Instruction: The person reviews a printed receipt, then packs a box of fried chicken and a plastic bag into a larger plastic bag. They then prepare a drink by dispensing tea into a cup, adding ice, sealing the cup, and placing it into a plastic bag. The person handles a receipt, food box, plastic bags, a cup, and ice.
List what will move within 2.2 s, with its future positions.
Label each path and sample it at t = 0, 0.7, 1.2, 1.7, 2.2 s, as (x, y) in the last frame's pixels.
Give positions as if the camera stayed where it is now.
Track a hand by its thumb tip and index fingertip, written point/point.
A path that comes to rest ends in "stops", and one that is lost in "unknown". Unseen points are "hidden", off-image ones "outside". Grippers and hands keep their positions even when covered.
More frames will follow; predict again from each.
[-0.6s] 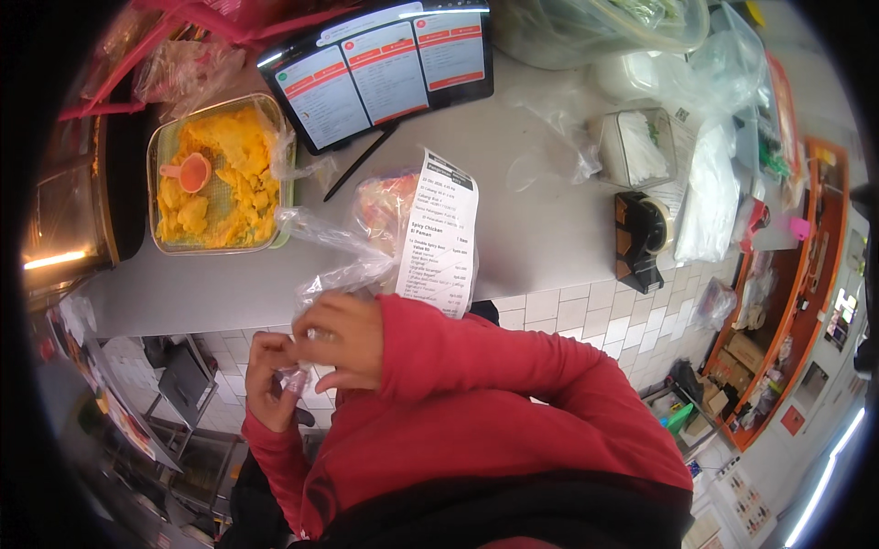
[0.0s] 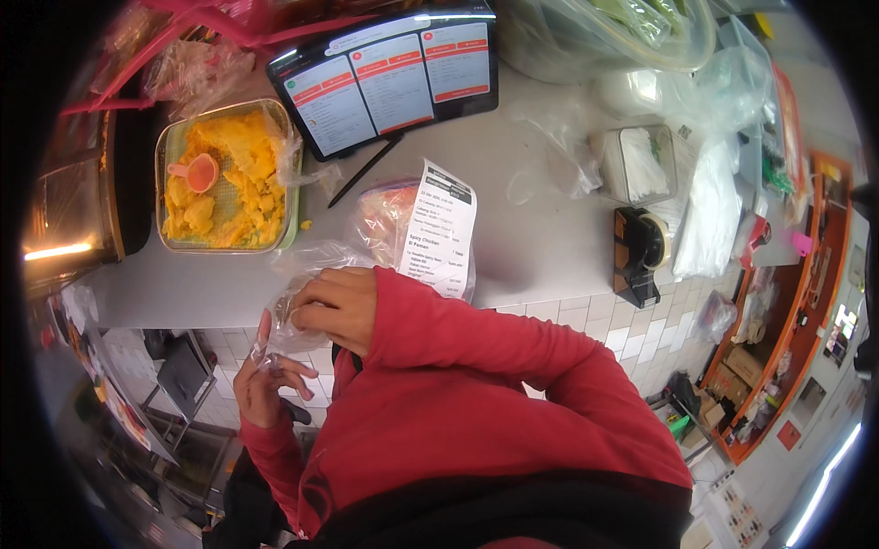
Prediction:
clear plastic food bag with receipt attached: (389, 254) (389, 253) (376, 258) (380, 280) (367, 278)
left hand: (260, 358)/(259, 315) (310, 342)/(308, 320) (303, 341)/(294, 331) (323, 358)/(326, 360) (312, 340)/(313, 294)
right hand: (326, 329)/(307, 323) (315, 326)/(309, 319) (344, 312)/(352, 305) (317, 296)/(320, 243) (335, 325)/(329, 302)

